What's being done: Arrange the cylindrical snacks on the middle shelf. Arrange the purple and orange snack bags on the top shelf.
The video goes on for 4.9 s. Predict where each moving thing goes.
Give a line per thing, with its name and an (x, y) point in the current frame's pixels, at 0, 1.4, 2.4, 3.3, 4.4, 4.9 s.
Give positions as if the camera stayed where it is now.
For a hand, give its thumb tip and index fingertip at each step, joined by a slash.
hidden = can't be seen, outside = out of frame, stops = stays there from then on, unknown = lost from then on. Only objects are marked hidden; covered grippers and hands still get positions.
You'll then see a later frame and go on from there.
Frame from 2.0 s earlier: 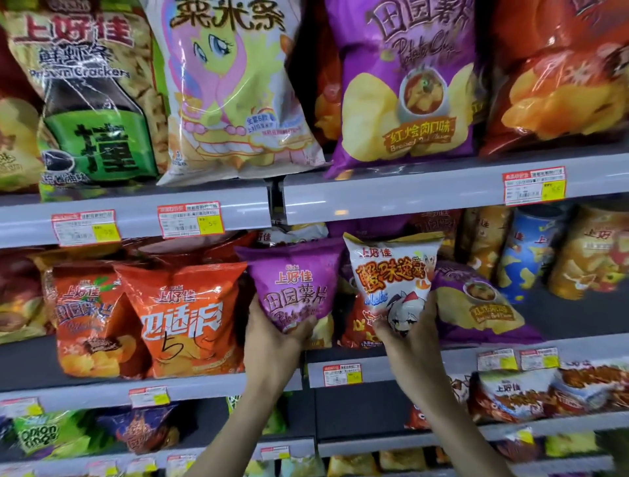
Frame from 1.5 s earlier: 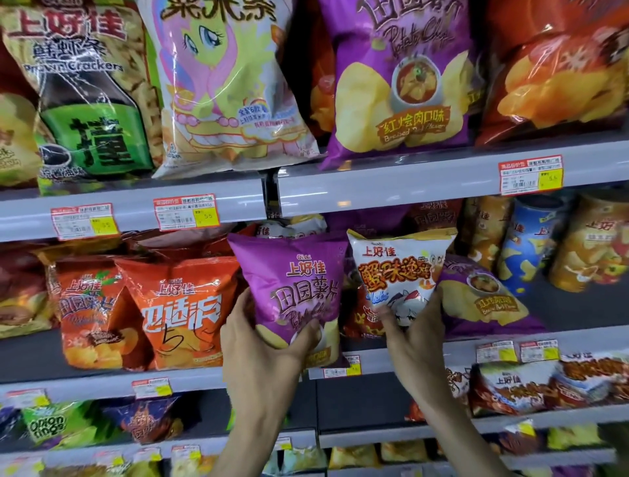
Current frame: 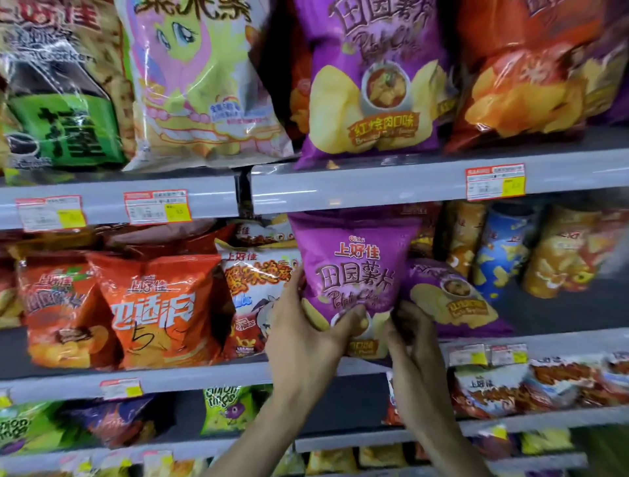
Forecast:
small purple potato chip bag: (354, 280) (348, 285) (370, 265) stops
purple braised pork chip bag: (452, 300) (452, 300) (452, 300) (495, 340) outside outside
left hand: (366, 310)/(312, 267) (333, 346)/(316, 294) (421, 341)/(407, 300) (490, 332)/(458, 337) outside/(613, 187) outside
right hand: (393, 318)/(395, 299) (352, 333)/(369, 305) (477, 351)/(484, 316) (532, 322)/(510, 334) outside outside

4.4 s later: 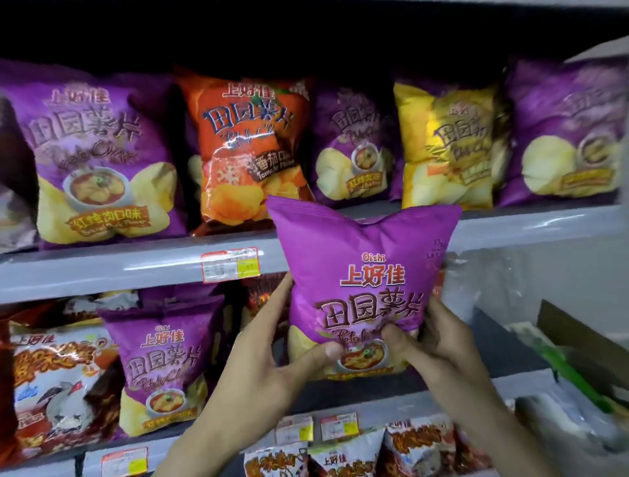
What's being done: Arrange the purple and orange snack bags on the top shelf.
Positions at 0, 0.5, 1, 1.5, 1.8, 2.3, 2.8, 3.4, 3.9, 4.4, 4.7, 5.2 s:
purple braised pork chip bag: (362, 287) (402, 111) (370, 125) (352, 151) (351, 147) (352, 142) (359, 178) stops
blue chip can: (338, 312) (338, 312) (338, 312) (338, 312) (338, 312) (338, 312) (338, 312) (338, 312) (338, 312) (338, 312) (339, 311) (290, 322)
yellow-orange chip can: (392, 309) (392, 309) (392, 309) (392, 309) (392, 309) (392, 309) (392, 309) (392, 309) (392, 309) (393, 307) (392, 308) (369, 309)
left hand: (336, 347)/(307, 269) (374, 174)/(333, 85) (362, 152)/(318, 100) (344, 151)/(300, 128) (332, 181)/(310, 122) (344, 205)/(315, 133) (351, 273)/(347, 214) (348, 359)/(344, 327) (329, 386)/(324, 366) (345, 343)/(319, 312) (355, 332)/(331, 315) (309, 346)/(277, 331)
right hand: (378, 332)/(382, 293) (430, 159)/(439, 120) (395, 141)/(399, 124) (374, 133)/(378, 142) (376, 164)/(406, 131) (375, 176)/(403, 140) (408, 250)/(422, 201) (391, 360)/(401, 325) (377, 390)/(390, 360) (393, 350)/(404, 317) (390, 343)/(404, 311) (363, 349)/(375, 326)

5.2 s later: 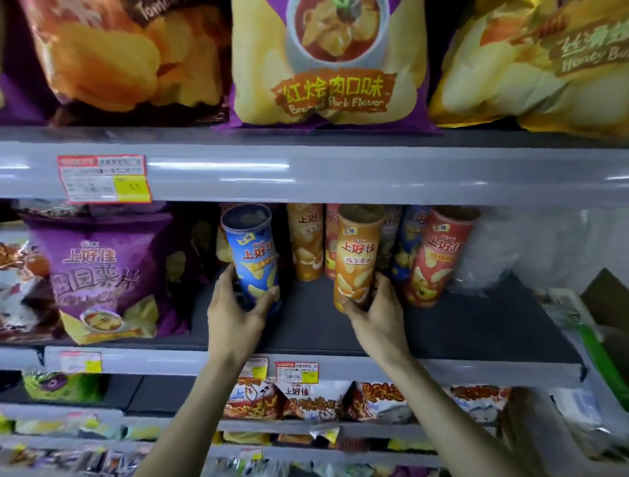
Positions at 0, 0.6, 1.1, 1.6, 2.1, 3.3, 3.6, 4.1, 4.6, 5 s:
blue chip can: (254, 258) (249, 256) (248, 253) (248, 256) (247, 256) (345, 294) (406, 296) (426, 260) stops
yellow-orange chip can: (357, 258) (297, 251) (295, 257) (295, 257) (295, 257) (295, 257) (295, 257) (298, 254) stops
red chip can: (439, 256) (439, 256) (439, 256) (438, 254) (361, 260) (342, 254) stops
left hand: (275, 288)/(242, 264) (269, 286)/(234, 268) (268, 289)/(234, 271) (268, 289)/(235, 272) (267, 289)/(235, 272) (354, 337)/(346, 311) (333, 308)/(329, 287) (314, 299)/(289, 272) stops
right hand: (342, 300)/(365, 275) (285, 297)/(314, 272) (374, 303)/(394, 284) (406, 288)/(433, 273) (340, 299)/(364, 278) (343, 350)/(348, 314) (381, 346)/(405, 316) (405, 299)/(423, 278) (402, 298)/(425, 282) (401, 300)/(423, 288)

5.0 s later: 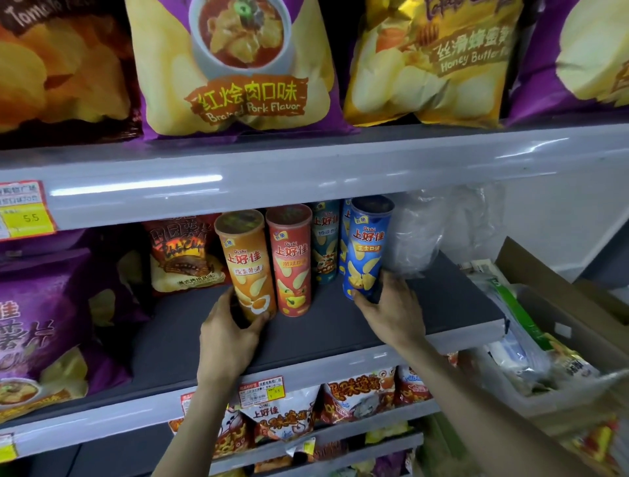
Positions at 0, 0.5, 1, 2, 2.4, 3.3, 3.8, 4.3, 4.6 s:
yellow honey butter chip bag: (432, 61) (432, 61) (432, 61) (432, 61) (438, 4) outside outside outside (605, 19)
purple braised pork chip bag: (575, 59) (575, 59) (575, 59) (575, 59) outside outside outside stops
left hand: (269, 312)/(243, 290) (271, 342)/(258, 329) (522, 330)/(468, 292) outside (570, 10)/outside unknown
right hand: (352, 294)/(370, 279) (385, 305)/(389, 293) (577, 306)/(543, 275) outside outside (537, 62)/outside outside outside outside

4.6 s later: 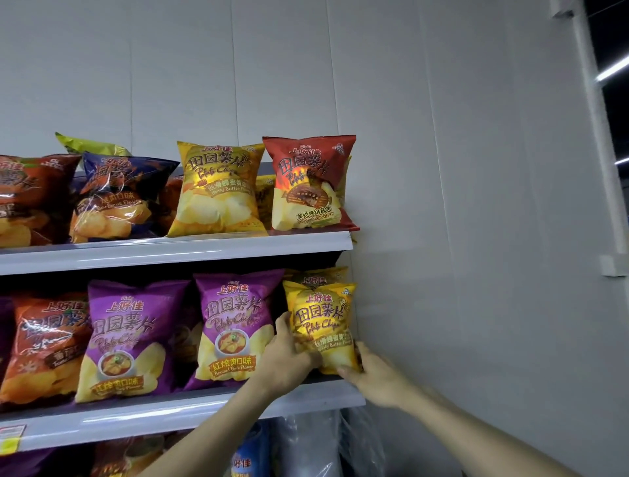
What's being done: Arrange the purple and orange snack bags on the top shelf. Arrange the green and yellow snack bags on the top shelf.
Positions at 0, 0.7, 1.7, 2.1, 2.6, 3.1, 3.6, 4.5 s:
orange tomato chip bag: (44, 349) (44, 349) (44, 349) (44, 340) (47, 333) (39, 339) (16, 339) (46, 344)
left hand: (323, 358)/(287, 311) (301, 391)/(287, 356) (28, 422)/(28, 387) (58, 351)/(26, 338) (68, 337)/(28, 317) (61, 350)/(40, 337) outside outside
right hand: (338, 366)/(345, 350) (345, 383)/(345, 356) (115, 383)/(144, 338) (115, 375)/(169, 317) (118, 369)/(175, 314) (72, 391)/(91, 342) outside/(26, 324) (13, 369)/(82, 320)

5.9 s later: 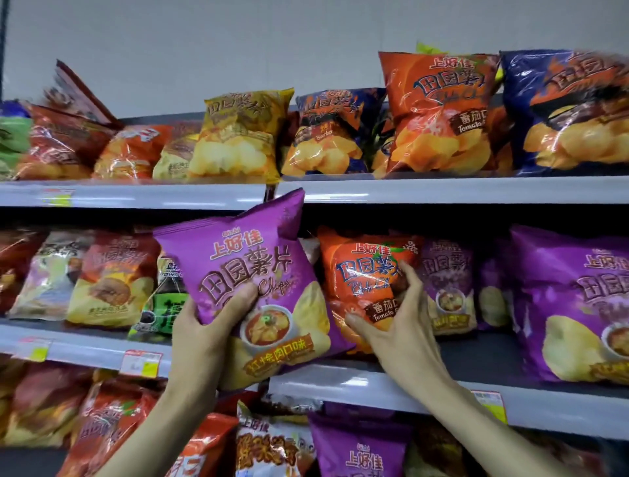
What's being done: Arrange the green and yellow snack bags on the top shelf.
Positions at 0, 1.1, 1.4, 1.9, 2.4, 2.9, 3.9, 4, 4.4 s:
purple braised pork chip bag: (254, 293) (464, 280) (462, 292) (460, 290) (461, 290) (456, 296) stops
white pony corn stick bag: (256, 290) (256, 290) (256, 290) (256, 290) (256, 290) (256, 290) (255, 291) (252, 291) (238, 279)
green prawn cracker bag: (165, 300) (165, 300) (165, 300) (165, 300) (165, 300) (165, 300) (183, 284) stops
left hand: (253, 297)/(243, 284) (466, 290)/(437, 258) (458, 287)/(432, 264) (465, 337)/(428, 268) (455, 329)/(436, 267) (438, 330)/(427, 289) (171, 297)/(155, 266) (178, 294)/(160, 263) (189, 271)/(181, 265)
right hand: (347, 321)/(401, 262) (473, 322)/(517, 262) (475, 326)/(518, 284) (473, 331)/(515, 269) (467, 319)/(492, 273) (456, 333)/(462, 285) (218, 308)/(294, 275) (215, 305)/(265, 283) (203, 317)/(248, 267)

